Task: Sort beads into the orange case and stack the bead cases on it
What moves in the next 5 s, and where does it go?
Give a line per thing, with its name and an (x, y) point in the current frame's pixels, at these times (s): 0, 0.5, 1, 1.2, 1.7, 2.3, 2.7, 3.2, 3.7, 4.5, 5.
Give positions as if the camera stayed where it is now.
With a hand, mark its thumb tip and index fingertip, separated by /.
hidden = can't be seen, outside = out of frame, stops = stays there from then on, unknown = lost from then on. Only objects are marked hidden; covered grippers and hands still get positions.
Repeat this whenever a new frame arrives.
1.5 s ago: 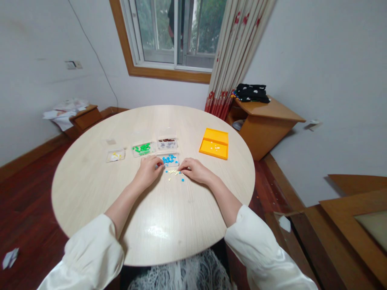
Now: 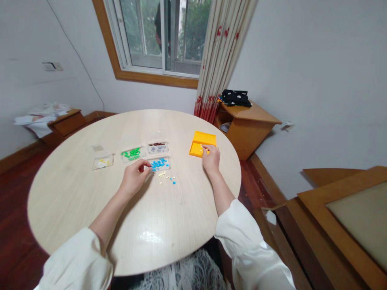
left hand: (151, 168)/(150, 168) (149, 165)/(152, 165) (148, 163)/(151, 164) (153, 164)/(153, 166) (170, 179)/(172, 179) (156, 162)/(157, 163) (150, 161)/(150, 164) (168, 172)/(166, 173) (175, 186)/(177, 187) (147, 160)/(148, 161) (152, 161)/(153, 163)
right hand: (204, 148)/(200, 147) (177, 165)/(171, 166) (173, 180)/(169, 179) (174, 179)/(173, 180) (194, 149)/(192, 150) (186, 154)/(181, 153) (166, 179)/(163, 177) (176, 162)/(174, 164) (206, 150)/(201, 147) (163, 176)/(158, 175) (164, 175)/(162, 177)

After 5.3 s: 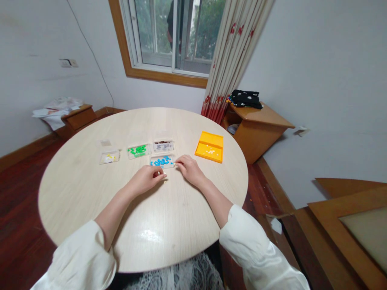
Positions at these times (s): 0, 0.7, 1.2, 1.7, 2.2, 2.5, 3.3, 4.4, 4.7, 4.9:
orange plastic case: (210, 147) (210, 147) (210, 147) (210, 147) (210, 147) (210, 147) (210, 147) (208, 146) (204, 157) (201, 161)
left hand: (166, 175)/(163, 179) (164, 176)/(162, 180) (158, 175)/(160, 174) (158, 174)/(160, 177) (157, 173)/(159, 174) (157, 174)/(159, 176) (154, 172)/(156, 174) (153, 170)/(155, 171) (181, 162)/(184, 164) (188, 164)/(191, 164)
right hand: (177, 163)/(175, 166) (210, 151)/(207, 152) (204, 161)/(201, 161) (167, 172)/(160, 172) (168, 175)/(160, 175) (163, 176)/(160, 178) (181, 168)/(178, 169) (205, 161)/(199, 160) (200, 173)/(192, 171) (198, 182)/(188, 177)

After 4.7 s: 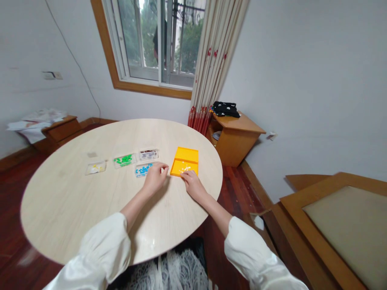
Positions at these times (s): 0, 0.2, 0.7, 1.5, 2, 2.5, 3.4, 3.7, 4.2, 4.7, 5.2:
orange plastic case: (185, 163) (182, 167) (182, 168) (177, 175) (178, 173) (185, 164) (185, 164) (185, 164) (185, 164) (184, 154) (182, 154)
clear case of blue beads: (143, 170) (143, 170) (143, 170) (143, 170) (143, 170) (143, 170) (142, 171) (153, 170) (185, 161) (186, 152) (183, 151)
left hand: (166, 169)/(169, 170) (173, 170)/(176, 170) (171, 180)/(172, 176) (165, 181)/(159, 161) (167, 193)/(170, 181) (136, 181)/(139, 174) (142, 189)/(141, 174) (138, 187)/(135, 171) (136, 186)/(133, 172) stops
right hand: (184, 178)/(177, 176) (181, 186)/(173, 182) (191, 160)/(192, 153) (193, 170)/(188, 167) (178, 187)/(170, 179) (170, 170)/(167, 155) (148, 179)/(145, 170) (160, 175)/(156, 165) (187, 171)/(186, 159) (187, 160)/(187, 149) (173, 154)/(173, 139)

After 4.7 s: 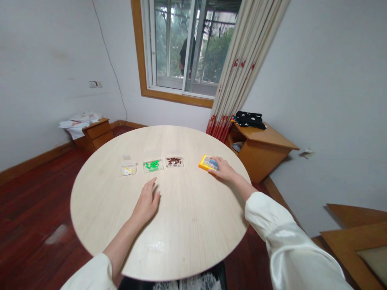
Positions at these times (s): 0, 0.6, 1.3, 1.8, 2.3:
clear case of brown beads: (174, 162) (174, 162) (173, 161) (198, 153) (213, 161)
left hand: (158, 191)/(157, 179) (158, 192)/(157, 179) (158, 196)/(161, 192) stops
right hand: (209, 171)/(210, 159) (197, 163)/(197, 148) (176, 167)/(173, 160) (199, 159)/(197, 149) (215, 165)/(212, 158)

